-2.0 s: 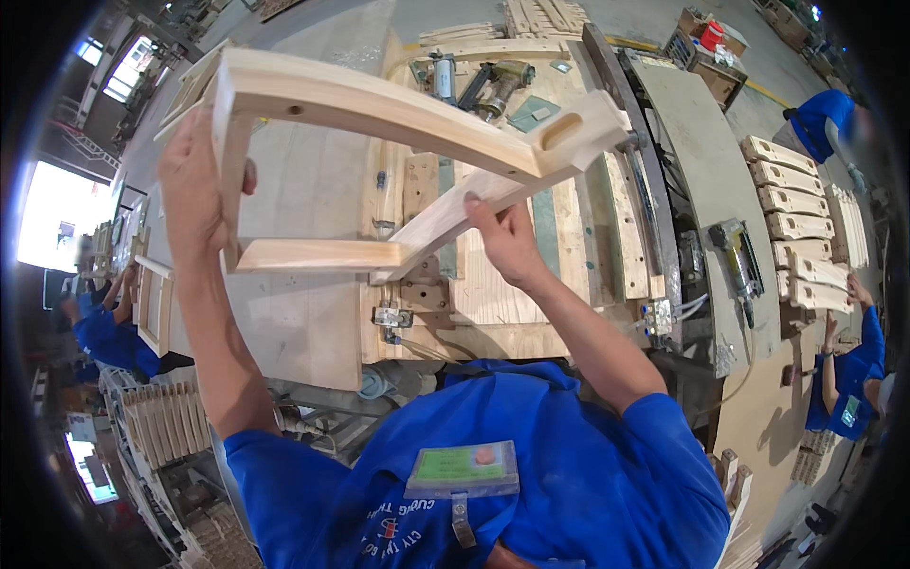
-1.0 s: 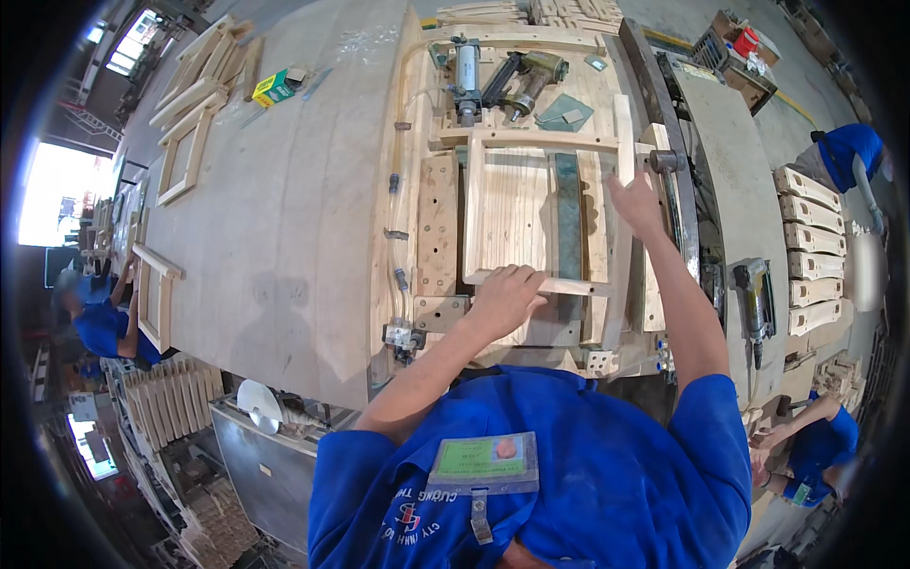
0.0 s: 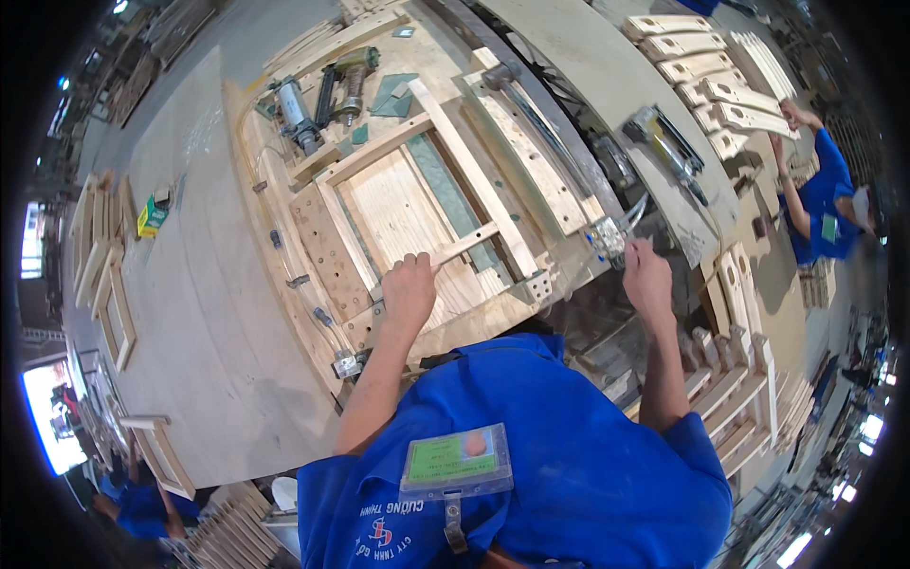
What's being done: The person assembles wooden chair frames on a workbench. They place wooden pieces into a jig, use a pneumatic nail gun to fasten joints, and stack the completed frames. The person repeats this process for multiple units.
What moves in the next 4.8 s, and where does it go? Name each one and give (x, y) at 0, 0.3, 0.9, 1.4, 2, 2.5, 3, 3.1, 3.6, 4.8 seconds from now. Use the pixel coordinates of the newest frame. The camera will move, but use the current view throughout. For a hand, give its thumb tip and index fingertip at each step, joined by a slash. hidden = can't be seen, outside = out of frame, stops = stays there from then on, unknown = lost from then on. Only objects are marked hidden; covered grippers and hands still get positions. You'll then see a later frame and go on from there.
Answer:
wooden chair side frame: (419, 206) (420, 197) (424, 196) (393, 178) (414, 200) (406, 205) stops
dark grey pneumatic nail gun: hidden hidden hidden hidden (595, 448) (585, 427) (556, 258) (551, 247) (547, 237) (592, 357)
left hand: (436, 269)/(422, 269) (429, 263)/(419, 262) (444, 254)/(430, 249) (419, 243)/(402, 237) (444, 293)/(434, 271) (553, 408)/(549, 396) (543, 296)/(532, 291) (538, 284)/(528, 281) (536, 275)/(527, 279) (571, 372)/(563, 365)
right hand: (626, 248)/(631, 246) (613, 244)/(619, 243) (560, 382)/(565, 366) (587, 453)/(607, 447) (582, 455)/(601, 442) (581, 430)/(585, 419) (560, 253)/(547, 263) (555, 232)/(538, 249) (546, 216)/(529, 241) (588, 365)/(588, 351)

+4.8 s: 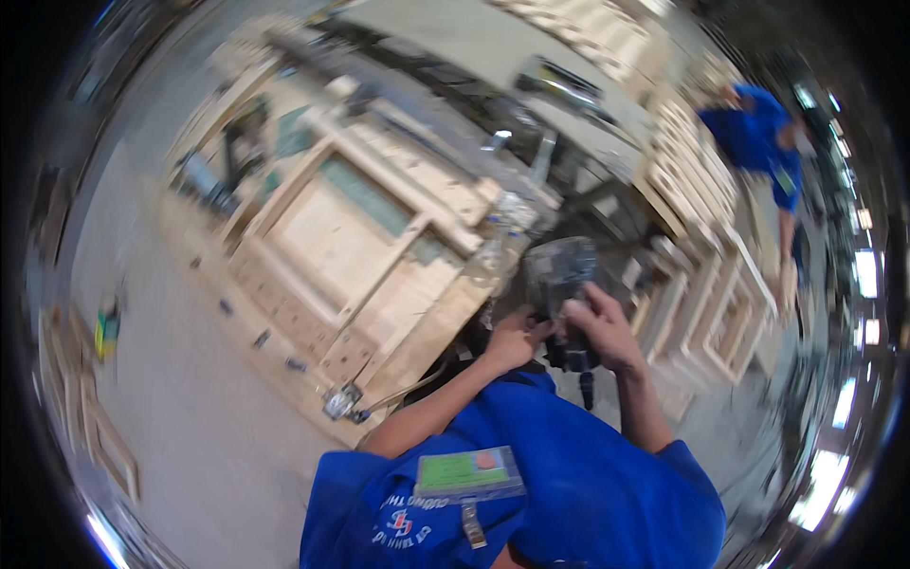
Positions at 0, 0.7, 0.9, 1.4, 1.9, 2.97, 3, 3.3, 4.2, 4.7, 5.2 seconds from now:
wooden chair side frame: (334, 228) (334, 228) (334, 228) (334, 228) (334, 228) (334, 228) (334, 228) (337, 227) (341, 192) (237, 284) (208, 442)
dark grey pneumatic nail gun: (564, 299) (596, 405) (611, 425) (643, 452) (577, 506) hidden hidden hidden hidden hidden hidden
left hand: (551, 323)/(540, 321) (544, 348)/(539, 344) (565, 355)/(558, 349) (562, 353)/(554, 352) (568, 344)/(560, 340) (475, 289)/(466, 271) (465, 277)/(455, 259) (400, 260)/(386, 248) (384, 193)/(353, 191) (176, 323)/(179, 288) (303, 414)/(267, 414)
right hand: (563, 304)/(558, 293) (589, 426)/(601, 399) (602, 444)/(614, 420) (648, 446)/(644, 446) (585, 500)/(582, 508) (554, 286)/(559, 271) (546, 259)/(552, 244) (527, 226)/(532, 221) (489, 136)/(481, 116) (314, 177)/(272, 140) (224, 366)/(242, 353)

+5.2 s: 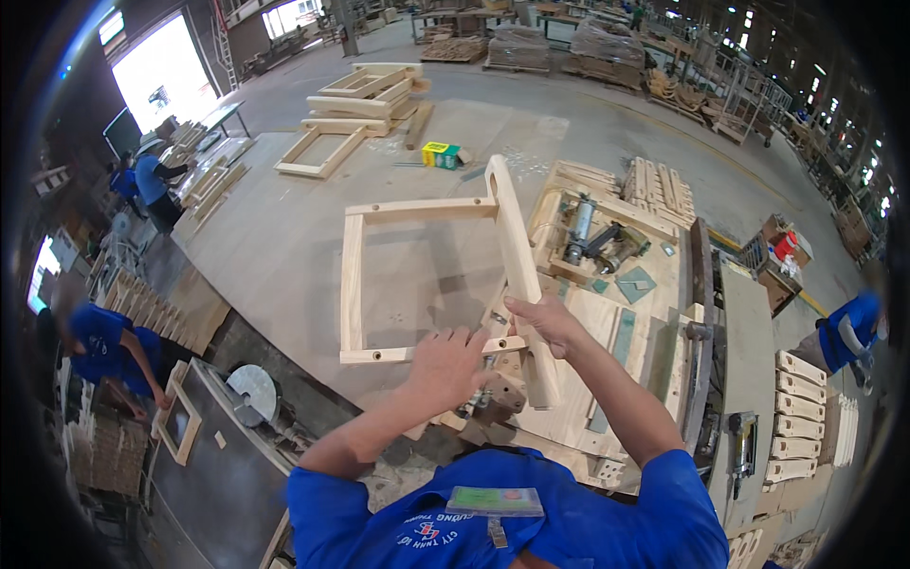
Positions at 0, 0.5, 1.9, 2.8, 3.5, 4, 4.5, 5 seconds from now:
wooden chair side frame: (434, 282) (374, 294) hidden (305, 272) stops
wooden chair side frame: hidden hidden outside (605, 350) (591, 352) (597, 348) (589, 350) (595, 355)
metal-handled mallet: (697, 363) (697, 363) (697, 363) (697, 363) (697, 363) (697, 363) (687, 357) (724, 348)
left hand: (488, 369)/(477, 338) (397, 337)/(386, 331) (638, 356)/(642, 350) (582, 402)/(582, 391) (559, 406)/(562, 394) (577, 393)/(578, 384) (591, 387)/(584, 382) (593, 384)/(587, 381)
right hand: (506, 299)/(510, 309) (489, 313)/(489, 308) unknown

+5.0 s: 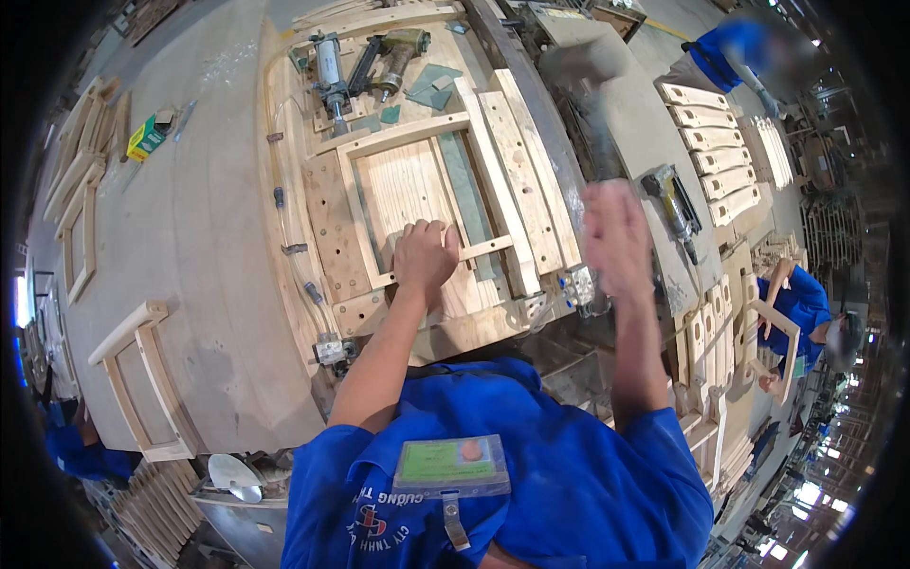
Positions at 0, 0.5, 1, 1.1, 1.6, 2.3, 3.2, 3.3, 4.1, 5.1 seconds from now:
yellow and grey pneumatic nail gun: (671, 203) (671, 203) (671, 203) (671, 203) (671, 203) (664, 201) (566, 264) (552, 267) (547, 267) (480, 121)
metal-handled mallet: (597, 121) (566, 240) (570, 193) (682, 72) (493, 99) (554, 149) stops
left hand: (449, 231)/(441, 230) (450, 237)/(440, 242) (450, 233)/(439, 238) (447, 235)/(436, 240) (449, 239)/(436, 242) (488, 236)/(474, 249) (543, 281)/(533, 294) (540, 278)/(528, 292) (535, 278)/(528, 289) (482, 142)/(481, 151)
right hand: (606, 187)/(587, 201) (566, 302)/(556, 321) (564, 268)/(557, 286) (644, 190)/(611, 218) (510, 140)/(501, 170) (658, 205)/(673, 179) (546, 263)/(551, 254) (539, 265)/(545, 254) (533, 265)/(540, 254) (465, 129)/(471, 121)

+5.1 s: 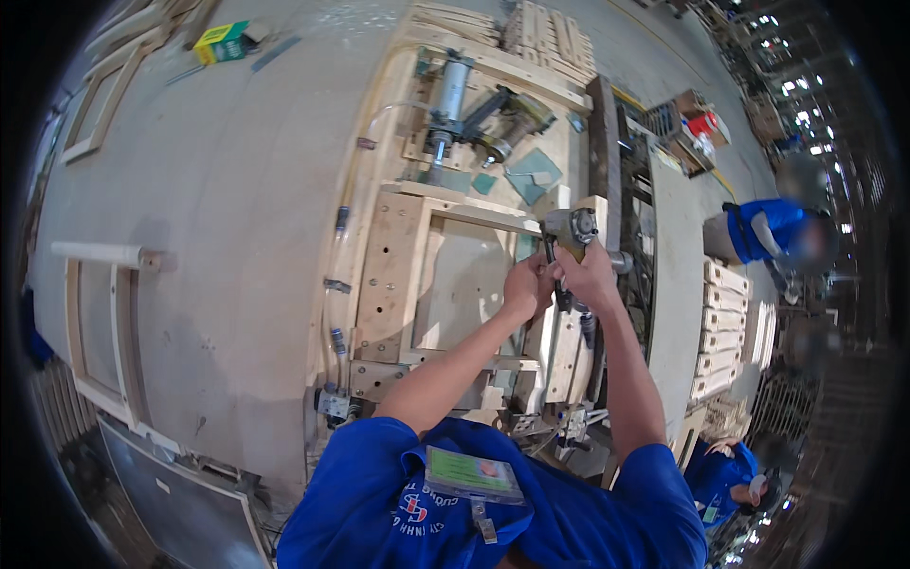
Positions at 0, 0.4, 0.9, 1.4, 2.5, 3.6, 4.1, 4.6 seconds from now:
wooden chair side frame: (476, 284) (476, 284) (476, 284) (476, 284) (476, 284) (485, 282) (523, 352) (243, 333)
yellow and grey pneumatic nail gun: (569, 249) (461, 201) (471, 222) (446, 350) (657, 362) (665, 380) stops
left hand: (554, 262)/(546, 265) (472, 223)/(481, 223) (480, 239)/(488, 245) (467, 362)/(482, 360) (376, 406)/(376, 397) (482, 360)/(478, 344) (511, 479)/(474, 398) (357, 428)/(327, 413)
right hand: (553, 249)/(559, 241) (463, 220)/(459, 200) (466, 242)/(459, 210) (449, 369)/(430, 344) (644, 364)/(654, 351) (605, 408)/(605, 400) (615, 342)/(643, 300) (335, 329)/(341, 277)

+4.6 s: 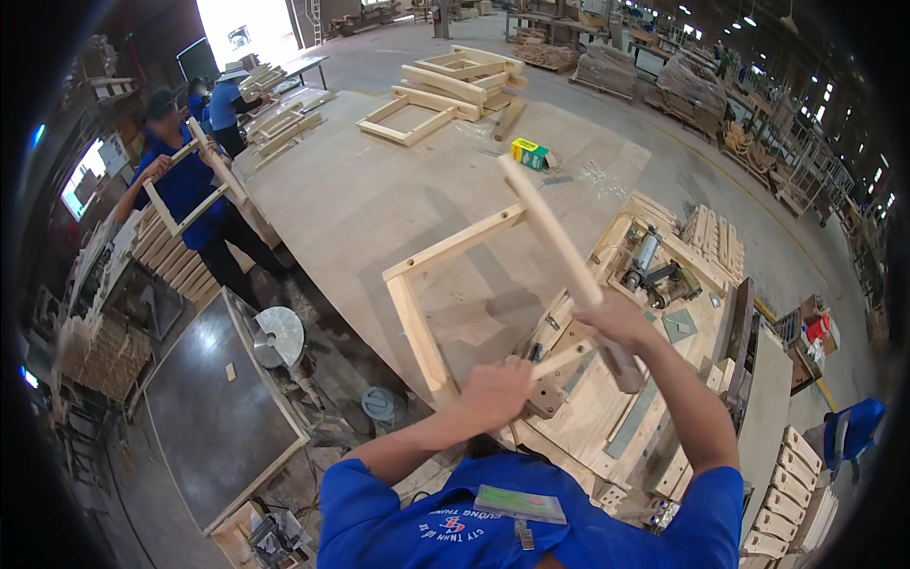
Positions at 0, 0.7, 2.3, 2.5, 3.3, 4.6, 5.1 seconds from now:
wooden chair side frame: (491, 306) (342, 229) (313, 181) stops
wooden chair side frame: hidden hidden hidden (731, 423) (639, 390) (623, 383) (629, 371)
left hand: (533, 391)/(520, 373) (364, 263)/(351, 258) (675, 466)/(670, 458) (647, 445)/(639, 436) (612, 437)/(617, 425) (607, 428)/(605, 420) (588, 426)/(600, 411)
right hand: (571, 315)/(577, 302) (617, 371)/(620, 352) unknown

